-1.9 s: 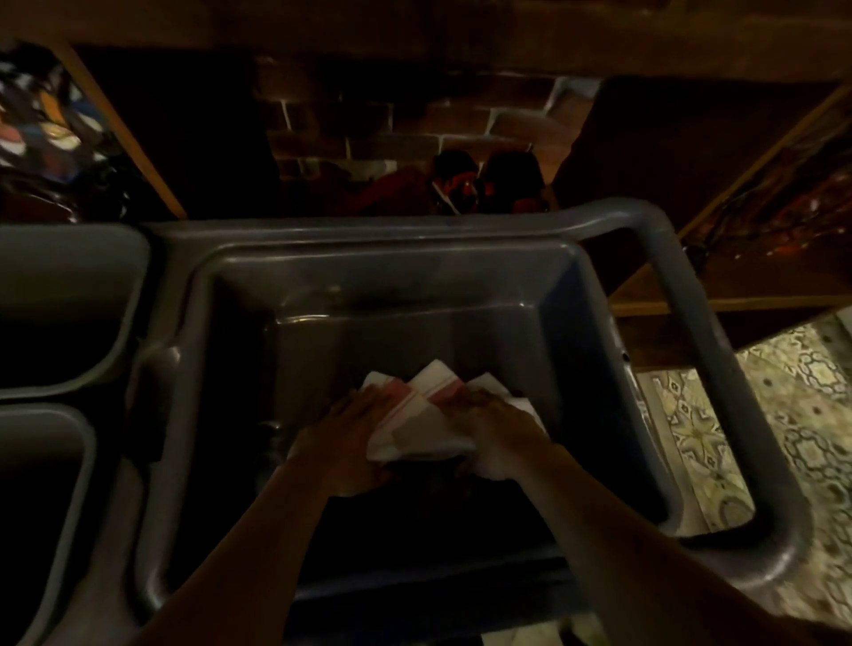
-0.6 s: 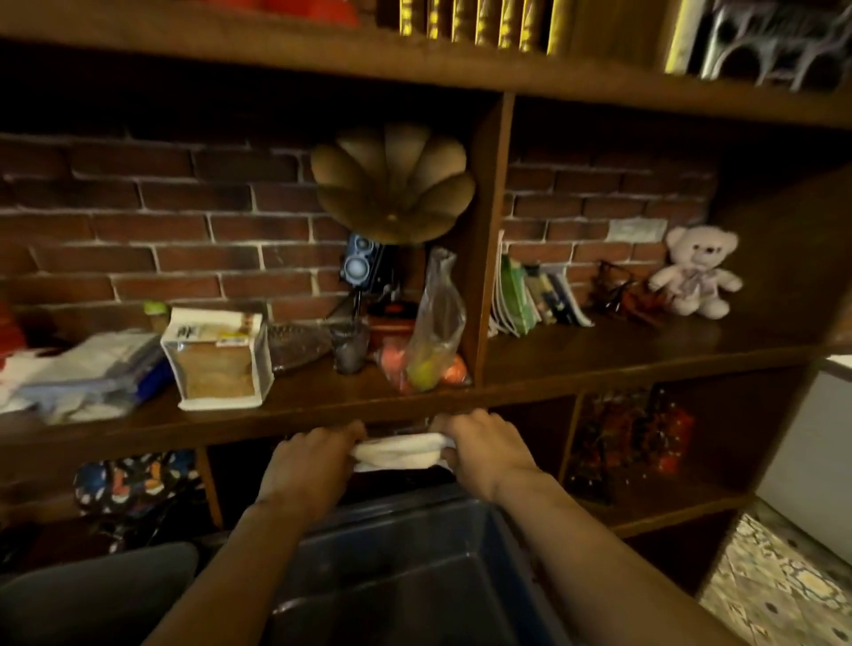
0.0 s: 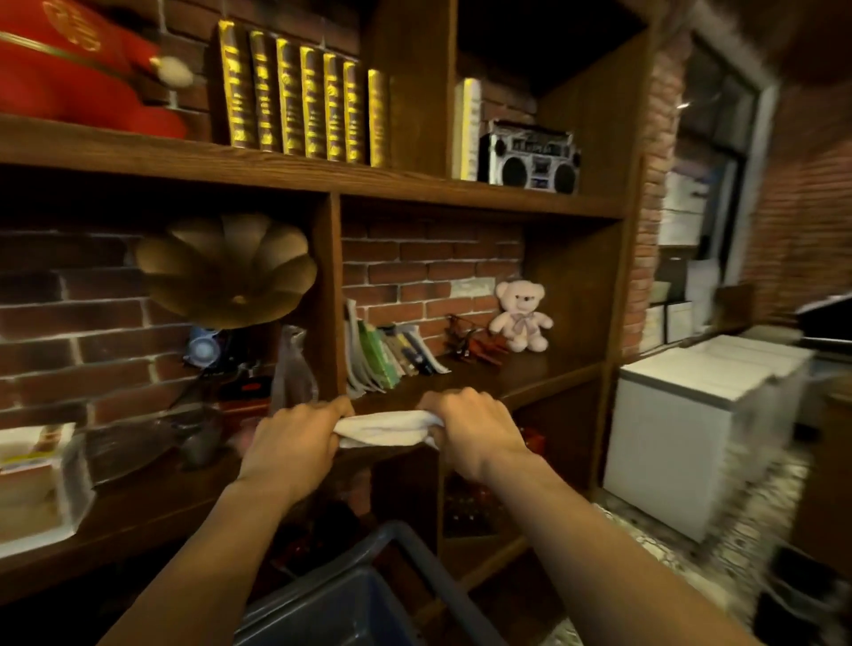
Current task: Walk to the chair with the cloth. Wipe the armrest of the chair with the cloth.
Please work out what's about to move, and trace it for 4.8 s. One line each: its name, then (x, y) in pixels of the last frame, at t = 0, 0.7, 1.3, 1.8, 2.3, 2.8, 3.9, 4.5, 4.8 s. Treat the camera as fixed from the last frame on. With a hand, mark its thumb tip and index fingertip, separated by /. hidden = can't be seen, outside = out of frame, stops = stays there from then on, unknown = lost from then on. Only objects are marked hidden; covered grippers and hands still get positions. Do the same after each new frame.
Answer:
white cloth with pink stripes: (387, 429) outside outside outside outside outside outside outside outside
left hand: (341, 429)/(354, 416) (826, 463)/(848, 458) outside outside outside outside outside outside outside
right hand: (431, 428)/(420, 413) outside outside outside outside outside outside outside outside

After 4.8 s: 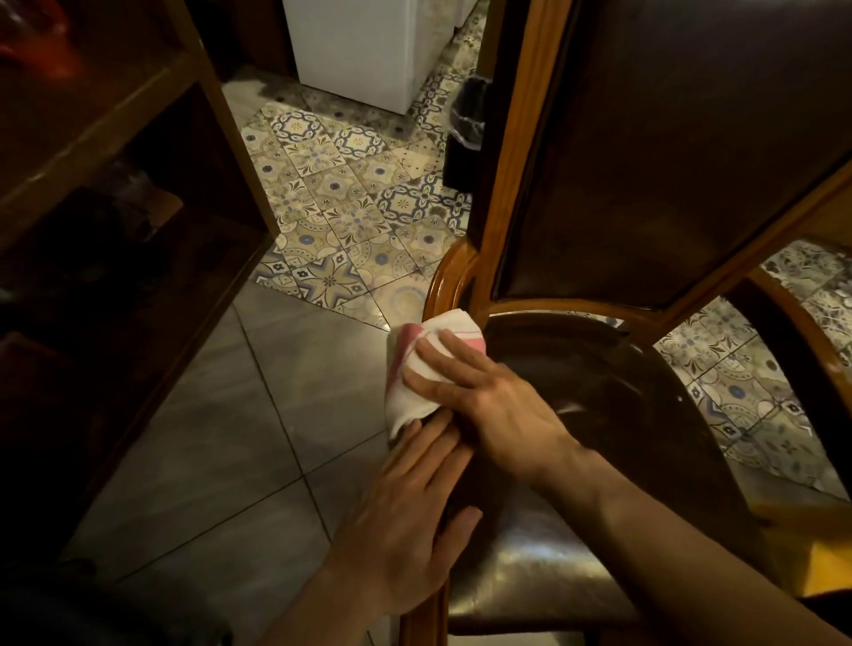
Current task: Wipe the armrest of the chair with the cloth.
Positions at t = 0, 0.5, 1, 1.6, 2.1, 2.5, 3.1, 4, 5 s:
white cloth with pink stripes: (429, 362) (421, 287) (422, 290) (419, 371) (459, 435) (551, 610) outside outside outside
left hand: (479, 500)/(474, 432) (473, 506)/(471, 420) (466, 495)/(464, 417) (468, 487)/(467, 423) (454, 493)/(444, 419) (485, 509)/(517, 472) outside outside outside
right hand: (458, 408)/(402, 367) (471, 316)/(415, 265) (465, 325)/(419, 270) (459, 397)/(412, 352) (495, 442)/(437, 406) (525, 543)/(517, 486) outside outside outside

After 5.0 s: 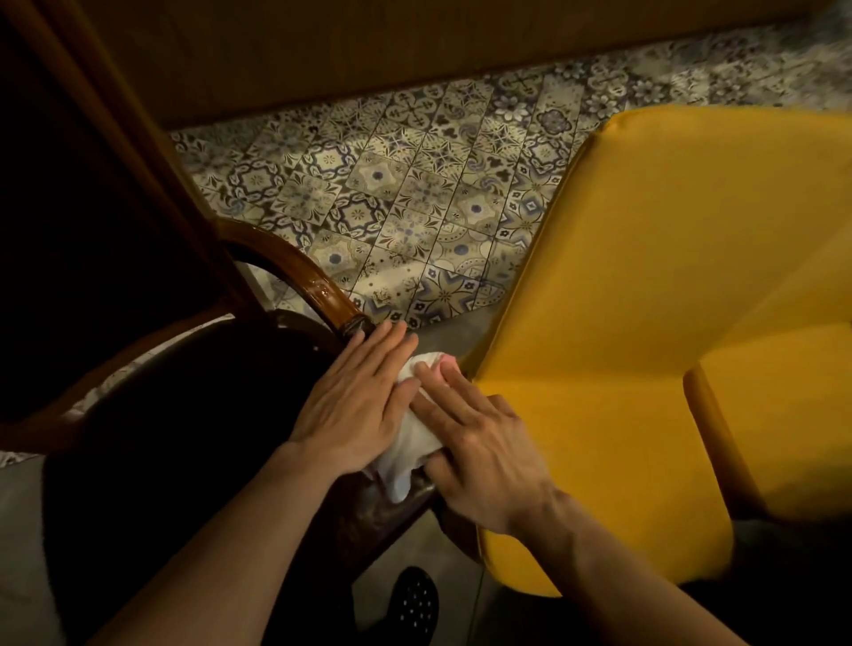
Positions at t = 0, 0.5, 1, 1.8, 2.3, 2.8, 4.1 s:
white cloth with pink stripes: (410, 426) (424, 448) (430, 463) (409, 291) (304, 314) (252, 276) (344, 353)
left hand: (412, 372)/(413, 327) (418, 372)/(412, 323) (419, 373)/(413, 327) (418, 374)/(413, 336) (421, 374)/(413, 333) (420, 372)/(403, 325) (365, 384)/(345, 368)
right hand: (422, 451)/(410, 375) (447, 472)/(444, 417) (461, 483)/(451, 427) (466, 265)/(456, 245) (316, 290)/(304, 273) (255, 248)/(263, 244) (371, 332)/(357, 315)

